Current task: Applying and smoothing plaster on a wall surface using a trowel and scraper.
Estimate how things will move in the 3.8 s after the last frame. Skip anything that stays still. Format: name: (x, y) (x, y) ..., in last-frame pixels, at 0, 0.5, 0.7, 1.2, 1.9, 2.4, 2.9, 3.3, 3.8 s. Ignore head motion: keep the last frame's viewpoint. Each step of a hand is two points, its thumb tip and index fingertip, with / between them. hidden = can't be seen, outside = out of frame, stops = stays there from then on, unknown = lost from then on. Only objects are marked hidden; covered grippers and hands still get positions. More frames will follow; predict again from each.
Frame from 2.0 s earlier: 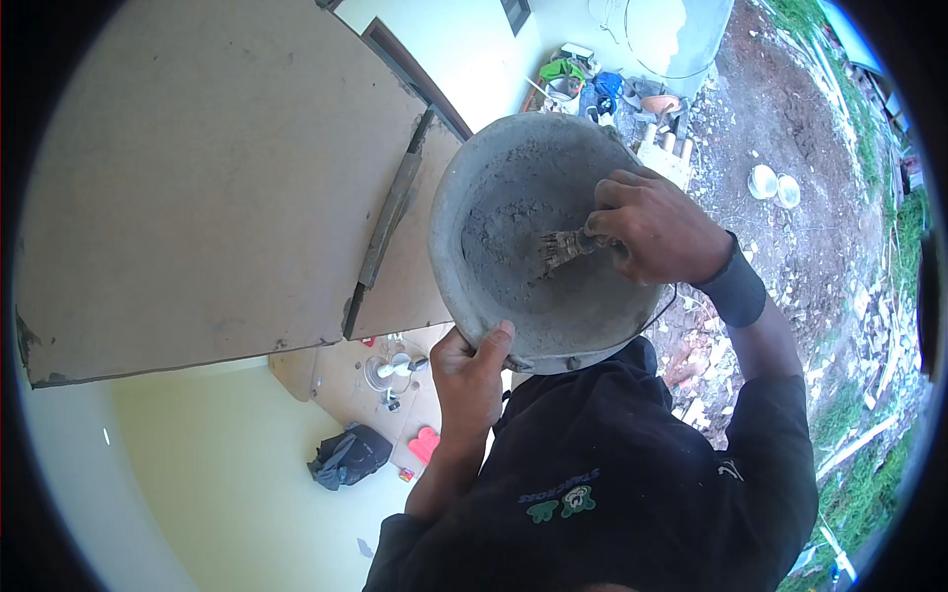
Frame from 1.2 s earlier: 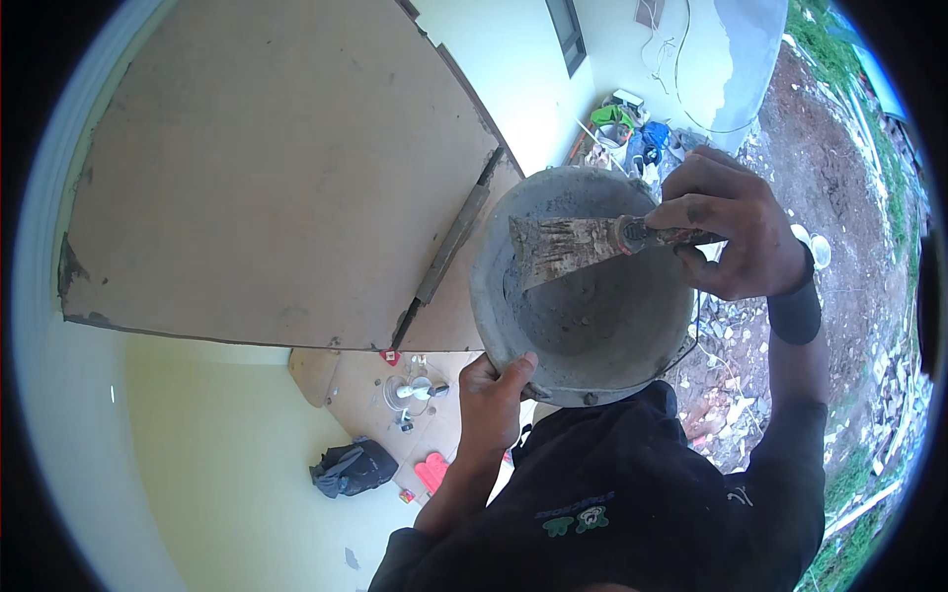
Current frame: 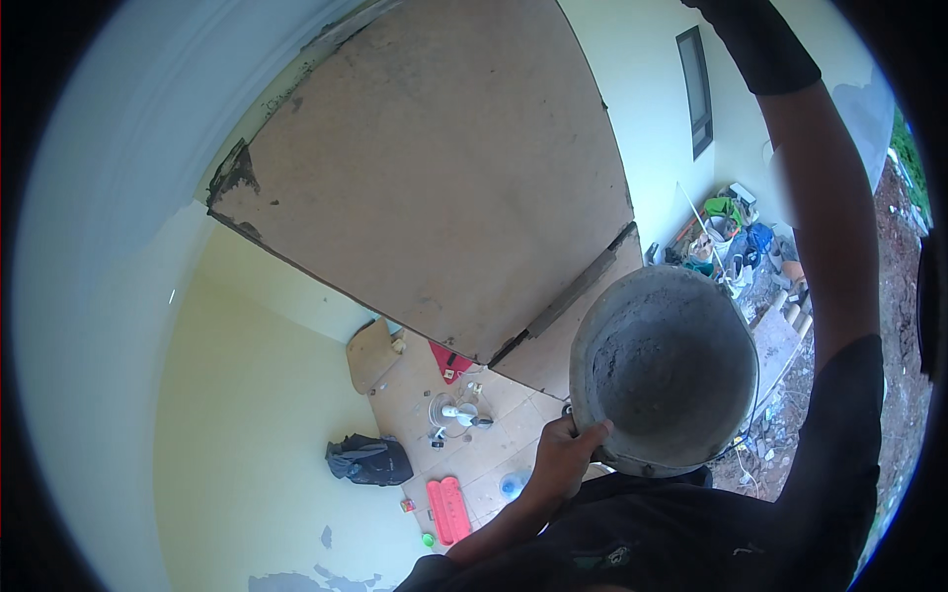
metal putty knife: (363, 18) (367, 10) (374, 6) outside outside outside (276, 90) (371, 2) (628, 122)
right hand: outside outside outside outside outside outside (363, 10)/(368, 6) outside (800, 125)/(765, 83)

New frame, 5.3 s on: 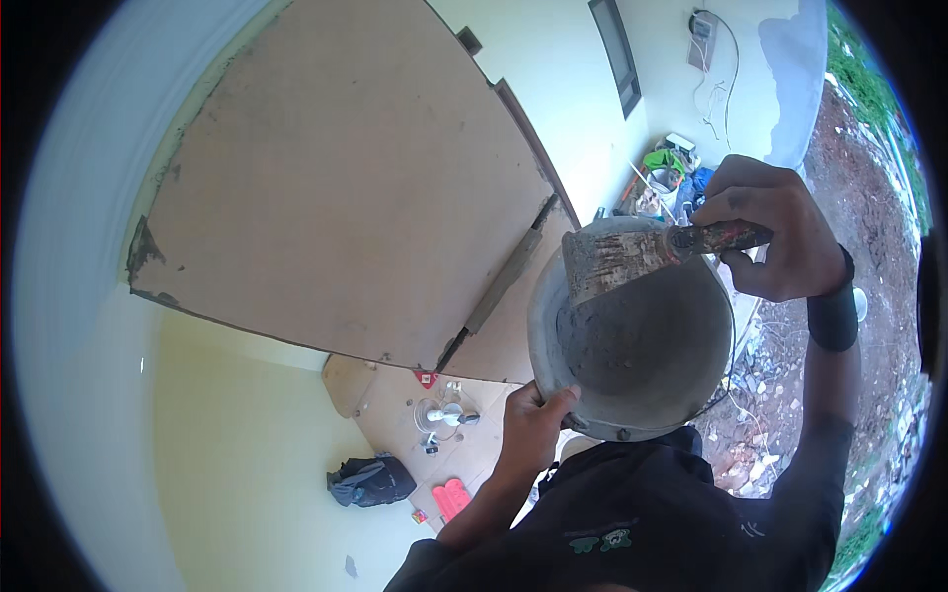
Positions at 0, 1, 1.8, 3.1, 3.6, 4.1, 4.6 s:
metal putty knife: (659, 247) outside outside outside (256, 26) outside (604, 117)
right hand: (735, 248)/(712, 218) outside outside outside outside outside (706, 117)/(668, 86)

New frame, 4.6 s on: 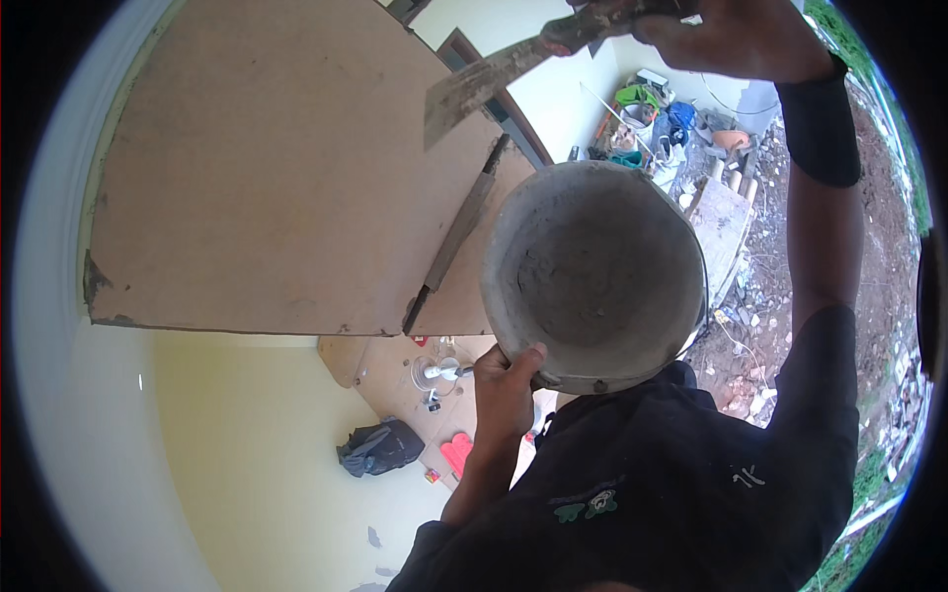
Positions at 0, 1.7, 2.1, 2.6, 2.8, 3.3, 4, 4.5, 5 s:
metal putty knife: (536, 52) (388, 21) (140, 79) (136, 95) (140, 89) (150, 68) (171, 36) (189, 15) (135, 85)
right hand: (657, 41)/(608, 11) outside outside outside outside outside outside outside outside

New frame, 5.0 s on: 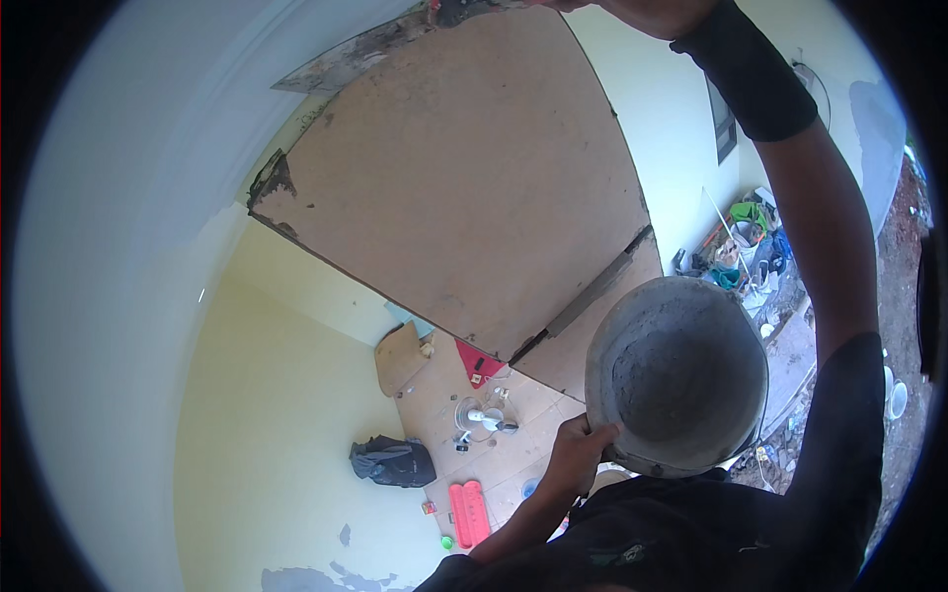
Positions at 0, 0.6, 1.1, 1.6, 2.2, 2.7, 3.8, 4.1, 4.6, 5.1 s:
metal putty knife: (400, 30) (399, 21) outside outside (393, 19) outside outside outside (503, 52) (717, 374)
right hand: outside outside outside outside outside outside outside outside (674, 32)/(648, 18) (750, 385)/(741, 362)

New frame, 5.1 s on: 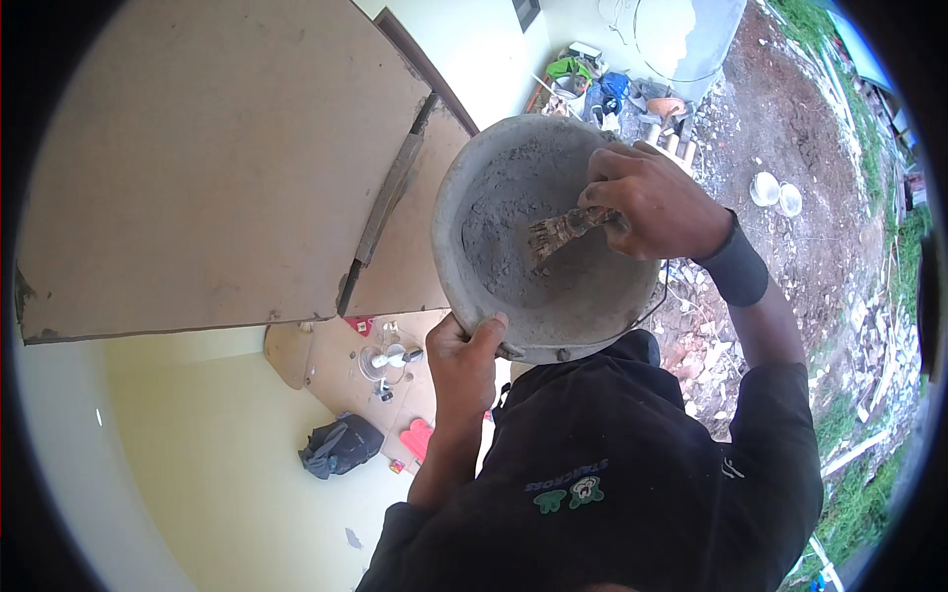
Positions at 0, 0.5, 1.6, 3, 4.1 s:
gray plaster bucket: (548, 238) (550, 244) (531, 240) (524, 255) (531, 255)
metal putty knife: (575, 225) (550, 230) (543, 192) hidden hidden
left hand: (497, 314)/(503, 311) (498, 325)/(502, 327) (476, 320)/(487, 314) (482, 339)/(487, 328) (486, 339)/(490, 327)
right hand: (621, 224)/(599, 202) (596, 229)/(573, 207) (625, 182)/(588, 150) unknown

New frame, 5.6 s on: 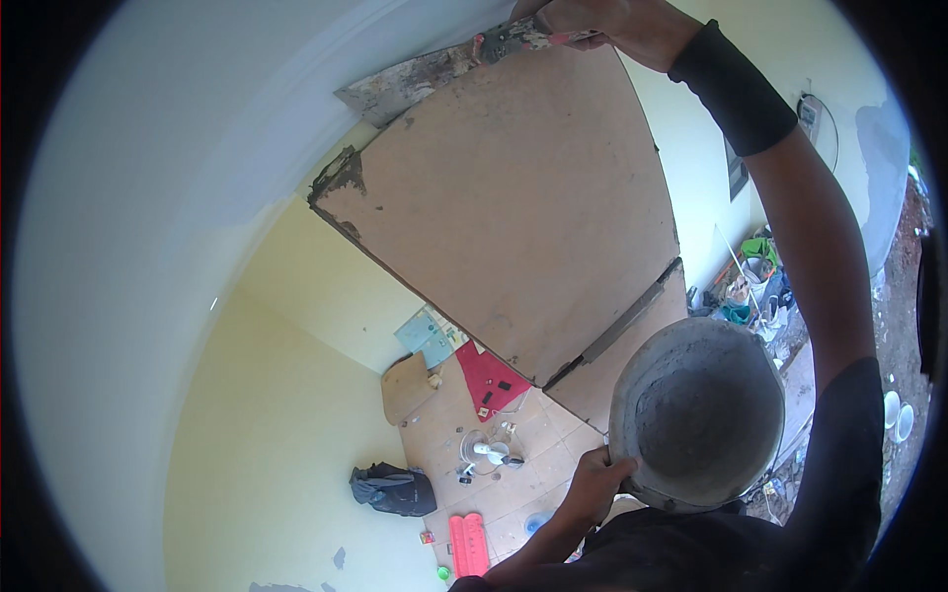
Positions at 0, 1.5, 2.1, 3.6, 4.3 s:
metal putty knife: (459, 59) (533, 16) outside (432, 101) (719, 403)
right hand: (539, 8)/(527, 29) outside outside (515, 58)/(501, 59) (753, 411)/(749, 392)

